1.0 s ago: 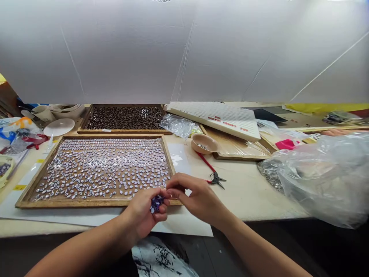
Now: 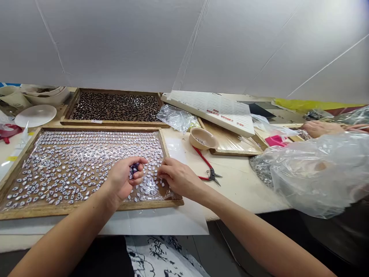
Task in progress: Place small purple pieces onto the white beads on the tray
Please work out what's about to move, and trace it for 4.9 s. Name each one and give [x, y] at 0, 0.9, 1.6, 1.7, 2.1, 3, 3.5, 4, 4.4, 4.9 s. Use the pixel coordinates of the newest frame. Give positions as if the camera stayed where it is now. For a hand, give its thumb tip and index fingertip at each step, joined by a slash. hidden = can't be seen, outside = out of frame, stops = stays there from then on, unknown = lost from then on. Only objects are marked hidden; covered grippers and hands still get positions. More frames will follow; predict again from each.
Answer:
handful of small purple pieces: [134, 169] [137, 174] [142, 182] [142, 181] [142, 183] [145, 186] [142, 182] [142, 180] [143, 183] [140, 180]
left hand: [142, 162]/[145, 162] [146, 165]/[151, 167] [152, 170]/[156, 176] [154, 172]/[158, 176] [155, 174]/[160, 177] [151, 167]/[155, 178] [154, 172]/[159, 175] [150, 166]/[159, 175] [146, 160]/[153, 176] [151, 172]/[158, 175]
right hand: [165, 173]/[160, 178] [169, 172]/[160, 176] [164, 170]/[161, 174] [170, 171]/[166, 175] [170, 178]/[168, 184] [158, 177]/[151, 179] [167, 189]/[162, 195] [168, 182]/[163, 186] [155, 176]/[143, 176] [170, 174]/[166, 176]

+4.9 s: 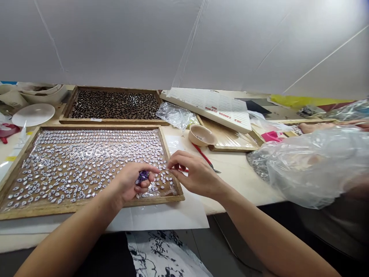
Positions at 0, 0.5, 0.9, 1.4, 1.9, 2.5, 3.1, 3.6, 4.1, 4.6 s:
left hand: [153, 169]/[160, 172] [152, 171]/[159, 170] [152, 171]/[159, 168] [152, 171]/[159, 169] [151, 171]/[159, 169] [152, 171]/[160, 168] [152, 171]/[160, 168] [151, 165]/[156, 167] stops
right hand: [172, 170]/[168, 173] [166, 180]/[166, 186] [166, 182]/[164, 188] [176, 187]/[165, 190] [181, 186]/[167, 189] [165, 172]/[166, 180] [168, 174]/[167, 181] [172, 173]/[164, 177] [170, 173]/[170, 180] [171, 174]/[171, 181]

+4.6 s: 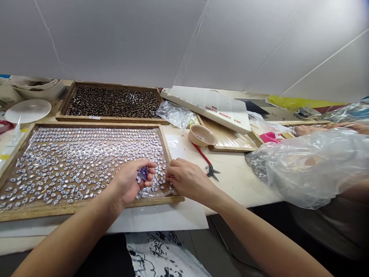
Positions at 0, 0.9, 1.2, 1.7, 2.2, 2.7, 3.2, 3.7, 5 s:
handful of small purple pieces: [143, 174] [143, 174] [143, 173] [142, 173] [142, 173] [143, 174] [145, 177] [143, 172] [125, 228]
left hand: [152, 164]/[156, 166] [152, 164]/[156, 166] [151, 164]/[156, 166] [152, 165]/[157, 167] [152, 164]/[157, 166] [152, 164]/[157, 167] [146, 158]/[157, 166] [151, 163]/[158, 162] [139, 208]/[139, 214]
right hand: [171, 174]/[171, 181] [186, 194]/[165, 188] [193, 202]/[168, 193] [190, 193]/[169, 185] [183, 192]/[162, 183] [186, 189]/[166, 181] [157, 173]/[147, 171] [157, 164]/[152, 167] [154, 161]/[152, 163]

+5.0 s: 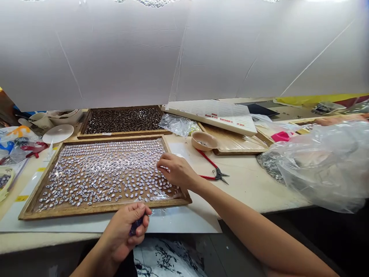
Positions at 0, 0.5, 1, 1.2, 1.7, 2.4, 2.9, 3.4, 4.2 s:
left hand: [148, 206]/[149, 213] [147, 207]/[148, 213] [145, 207]/[146, 214] [143, 206]/[146, 211] [149, 202]/[160, 209] [152, 211]/[158, 213] [150, 211]/[156, 212] stops
right hand: [160, 167]/[158, 169] [158, 164]/[158, 169] [163, 167]/[155, 169] [164, 167]/[156, 168] [154, 217]/[154, 220] [163, 165]/[160, 167] [161, 166]/[160, 168] [163, 164]/[161, 168] [167, 170]/[159, 172]

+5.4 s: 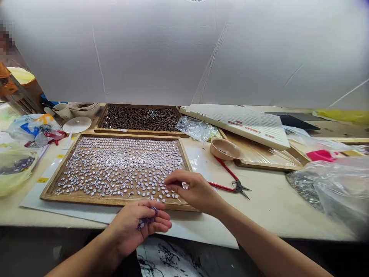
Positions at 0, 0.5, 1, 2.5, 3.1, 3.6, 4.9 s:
handful of small purple pieces: [147, 219] [122, 174] [123, 163] [126, 166] [128, 170] [132, 175] [127, 169]
left hand: [159, 213]/[165, 208] [131, 164]/[134, 165] [131, 154]/[132, 156] [133, 156]/[134, 159] [135, 160]/[138, 162] [139, 162]/[142, 169] [135, 161]/[138, 162]
right hand: [169, 185]/[165, 188] [163, 168]/[162, 169] [153, 168]/[152, 169] [156, 169]/[151, 172] [156, 167]/[149, 168] [143, 169]/[139, 171] [156, 179]/[154, 182]

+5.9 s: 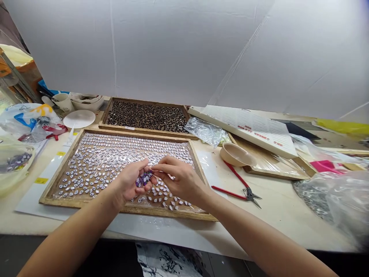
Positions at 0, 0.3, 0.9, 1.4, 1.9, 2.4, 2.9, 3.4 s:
handful of small purple pieces: [144, 178] [143, 180] [143, 176] [138, 173] stops
left hand: [148, 160]/[153, 172] [150, 162]/[155, 172] [152, 167]/[157, 171] [149, 163]/[155, 165] stops
right hand: [158, 171]/[151, 170] [156, 171]/[150, 172] [161, 169]/[158, 171] [163, 177]/[162, 180] [168, 182]/[162, 185] [160, 195]/[156, 197] [160, 193]/[156, 195] [158, 192]/[152, 194]

